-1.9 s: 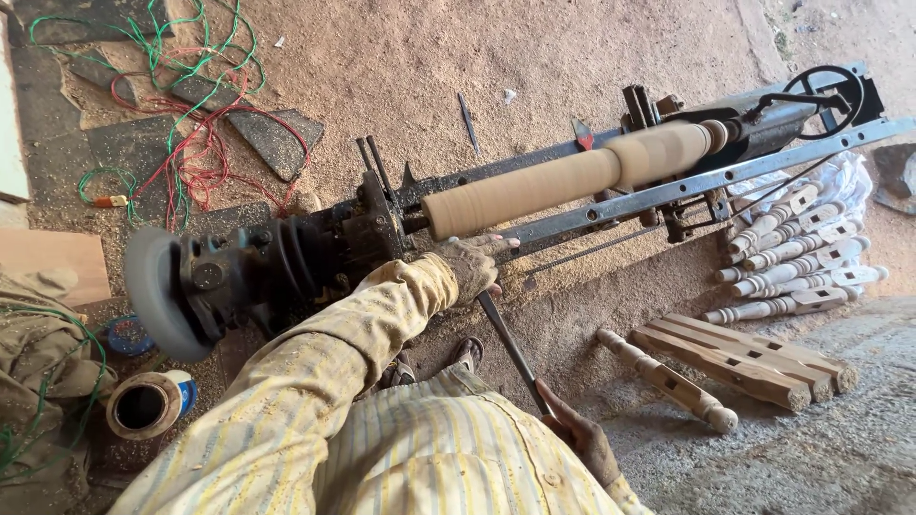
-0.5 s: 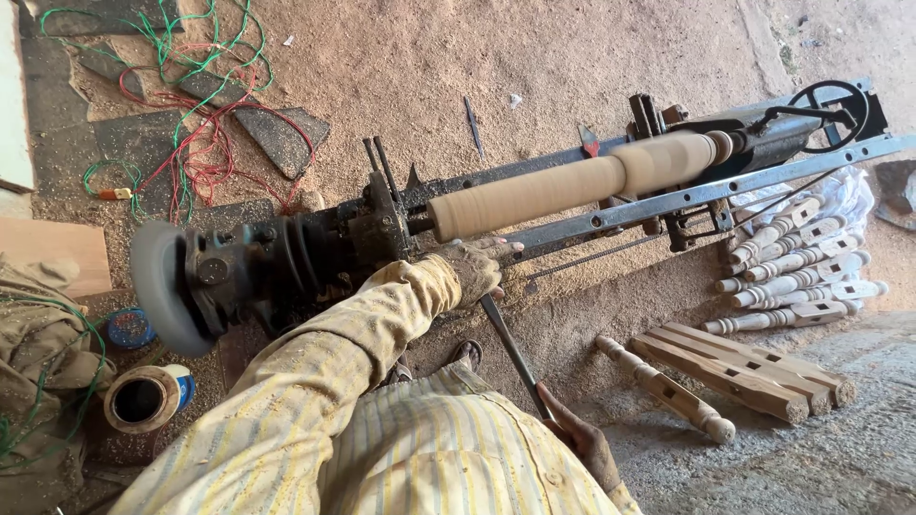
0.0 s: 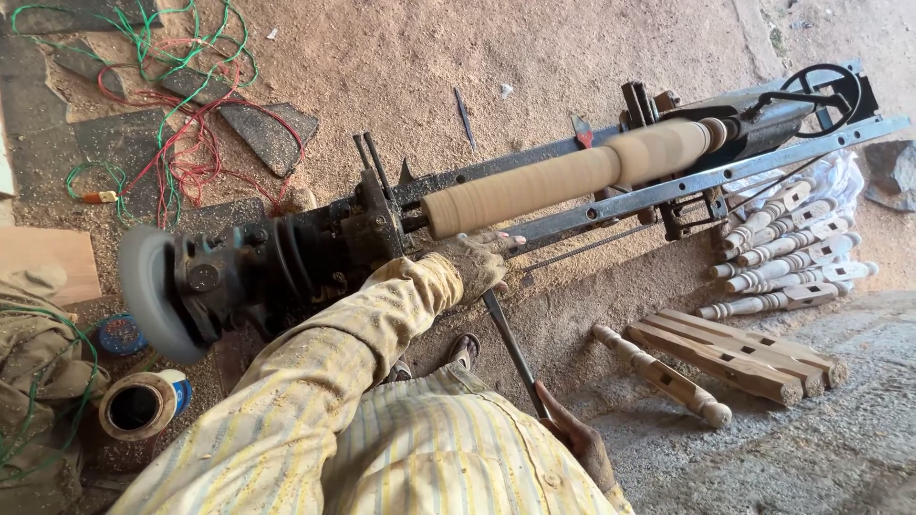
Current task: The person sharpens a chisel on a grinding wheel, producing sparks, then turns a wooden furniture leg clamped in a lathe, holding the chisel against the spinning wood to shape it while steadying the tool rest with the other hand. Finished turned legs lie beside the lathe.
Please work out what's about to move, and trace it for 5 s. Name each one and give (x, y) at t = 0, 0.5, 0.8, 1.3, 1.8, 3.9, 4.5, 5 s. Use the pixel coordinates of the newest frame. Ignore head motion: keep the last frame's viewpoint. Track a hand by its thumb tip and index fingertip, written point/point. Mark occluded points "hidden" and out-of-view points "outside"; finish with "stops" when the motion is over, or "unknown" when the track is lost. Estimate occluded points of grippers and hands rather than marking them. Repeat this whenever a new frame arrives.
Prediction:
long metal turning chisel: (515, 352) (517, 350) (523, 351) (529, 357) (538, 349) (527, 357) (527, 356) (540, 346)
left hand: (501, 293)/(492, 272) (511, 294)/(504, 272) (508, 299)/(495, 285) (504, 301)/(482, 285) (510, 300)/(487, 285) (522, 296)/(515, 276) (528, 297)/(518, 274) (527, 293)/(508, 272)

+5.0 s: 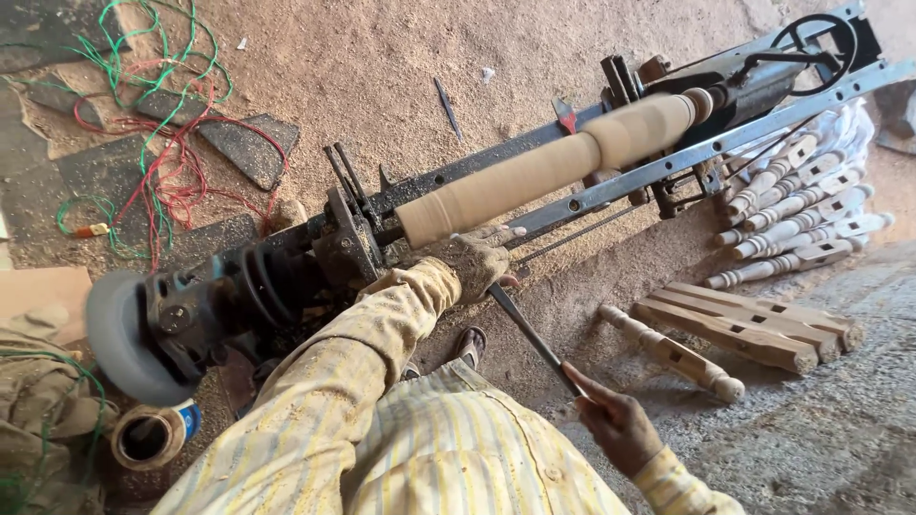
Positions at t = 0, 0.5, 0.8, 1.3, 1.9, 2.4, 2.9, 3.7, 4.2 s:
long metal turning chisel: (532, 338) (538, 324) (527, 334) (518, 343) (525, 338) (540, 335) (551, 321) (530, 342) (544, 339)
left hand: (516, 284)/(496, 264) (513, 285)/(493, 268) (512, 283)/(493, 267) (516, 282)/(508, 247) (525, 275)/(512, 246) (524, 281)/(514, 253) (525, 281)/(508, 260) (529, 262)/(532, 237) (540, 243)/(534, 248)
right hand: (577, 409)/(566, 369) (595, 383)/(576, 350) (573, 413)/(562, 373) (545, 421)/(549, 380) (548, 416)/(553, 377) (583, 400)/(574, 361) (608, 376)/(588, 343) (557, 421)/(563, 382) (572, 417)/(575, 377)

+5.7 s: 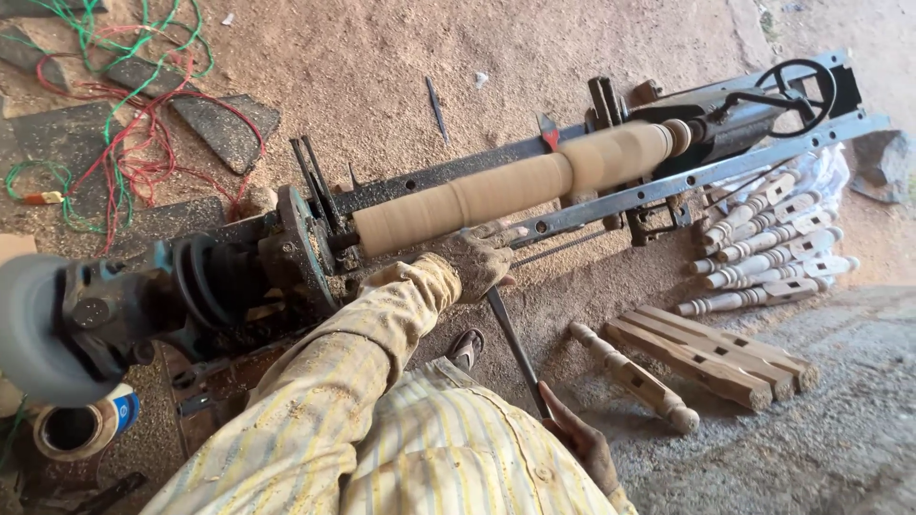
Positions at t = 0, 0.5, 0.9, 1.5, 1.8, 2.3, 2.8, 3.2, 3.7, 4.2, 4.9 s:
long metal turning chisel: (517, 349) (521, 349) (527, 344) (528, 339) (524, 338) (514, 351) (506, 353) (528, 345) (526, 341) (503, 355) (496, 352)
left hand: (514, 280)/(509, 254) (521, 276)/(517, 249) (514, 287)/(502, 262) (508, 290)/(504, 263) (500, 294)/(501, 263) (508, 290)/(507, 255) (509, 293)/(509, 257) (509, 290)/(507, 256) (503, 288)/(501, 251) stops
right hand: (542, 433)/(548, 388) (547, 435)/(551, 393) (570, 416)/(565, 376) (577, 403)/(564, 365) (572, 401)/(560, 364) (544, 434)/(548, 384) (526, 441)/(533, 400) (570, 419)/(561, 380) (580, 398)/(565, 361) (532, 435)/(533, 393) (516, 441)/(525, 398)

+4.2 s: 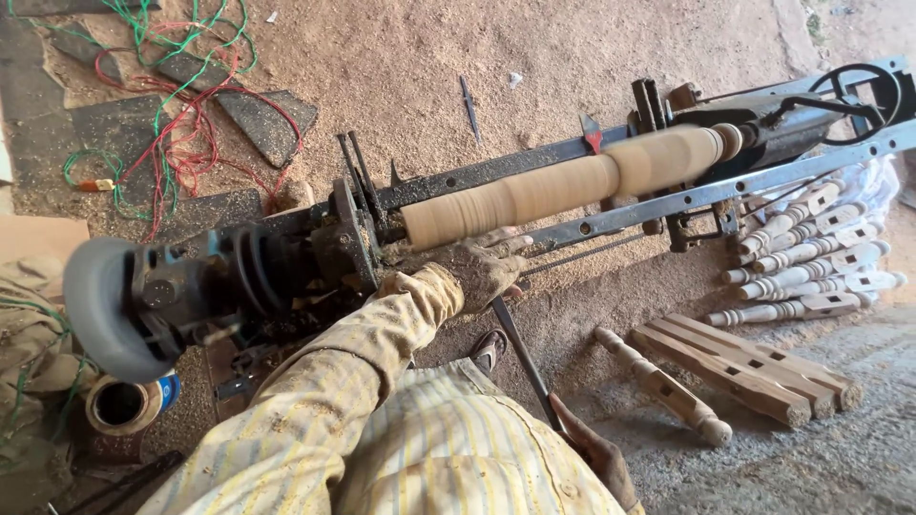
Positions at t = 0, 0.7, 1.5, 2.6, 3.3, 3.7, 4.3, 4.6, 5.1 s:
long metal turning chisel: (524, 358) (516, 354) (521, 347) (509, 362) (543, 358) (547, 352) (555, 347) (538, 363) (534, 357)
left hand: (522, 296)/(523, 256) (523, 289)/(523, 252) (500, 300)/(504, 264) (515, 300)/(517, 265) (534, 292)/(543, 254) (524, 298)/(528, 261) (533, 291)/(541, 257) stops
right hand: (553, 439)/(554, 396) (536, 445)/(545, 402) (570, 416)/(559, 376) (529, 451)/(537, 411) (576, 446)/(577, 406) (598, 431)/(588, 392) (608, 429)/(597, 394) (570, 458)/(576, 413) (551, 455)/(561, 414)

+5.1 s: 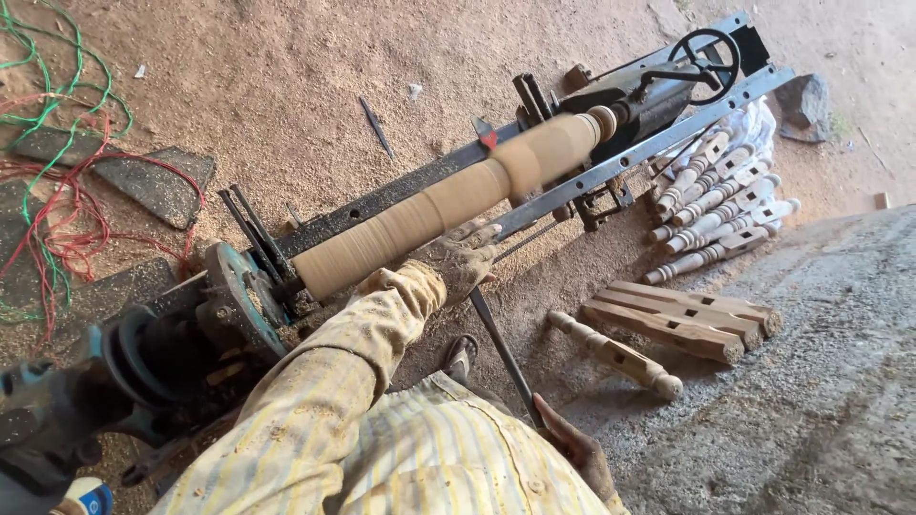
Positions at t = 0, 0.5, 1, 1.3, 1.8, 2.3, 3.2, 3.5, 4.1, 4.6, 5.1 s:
long metal turning chisel: (502, 351) (515, 342) (533, 329) (541, 320) (518, 349) (511, 353) (525, 340) (531, 339) (522, 352) stops
left hand: (487, 284)/(488, 250) (491, 282)/(489, 252) (501, 282)/(494, 255) (507, 279)/(497, 254) (503, 285)/(501, 248) (505, 291)/(498, 257) (484, 281)/(491, 257) (491, 292)/(487, 270) (498, 297)/(490, 264) (502, 291)/(502, 255) (503, 279)/(511, 250)
right hand: (537, 442)/(539, 400) (567, 424)/(559, 390) (598, 393)/(582, 358) (610, 374)/(587, 348) (568, 432)/(562, 393) (547, 445)/(551, 408) (586, 408)/(570, 373) (596, 399)/(577, 367) (582, 424)/(569, 389) unknown

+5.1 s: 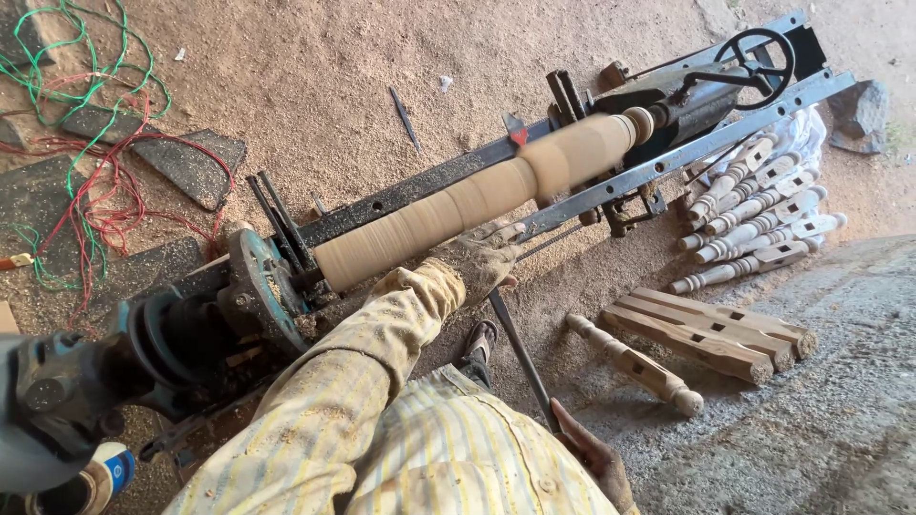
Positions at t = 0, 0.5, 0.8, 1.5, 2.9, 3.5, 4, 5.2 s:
long metal turning chisel: (520, 352) (521, 347) (526, 344) (540, 334) (530, 336) (507, 348) (500, 354) (526, 340)
left hand: (511, 275)/(521, 247) (516, 279)/(520, 242) (520, 279)/(523, 243) (517, 280)/(518, 246) (504, 278)/(503, 249) (486, 281)/(487, 250) (489, 286)/(491, 251) (512, 286)/(479, 268)
right hand: (554, 512)/(558, 463) (560, 437)/(560, 403) (566, 434)/(565, 399) (596, 411)/(585, 374) (590, 407)/(580, 373) (557, 428)/(552, 393) (552, 434)/(543, 406) (569, 416)/(563, 381)

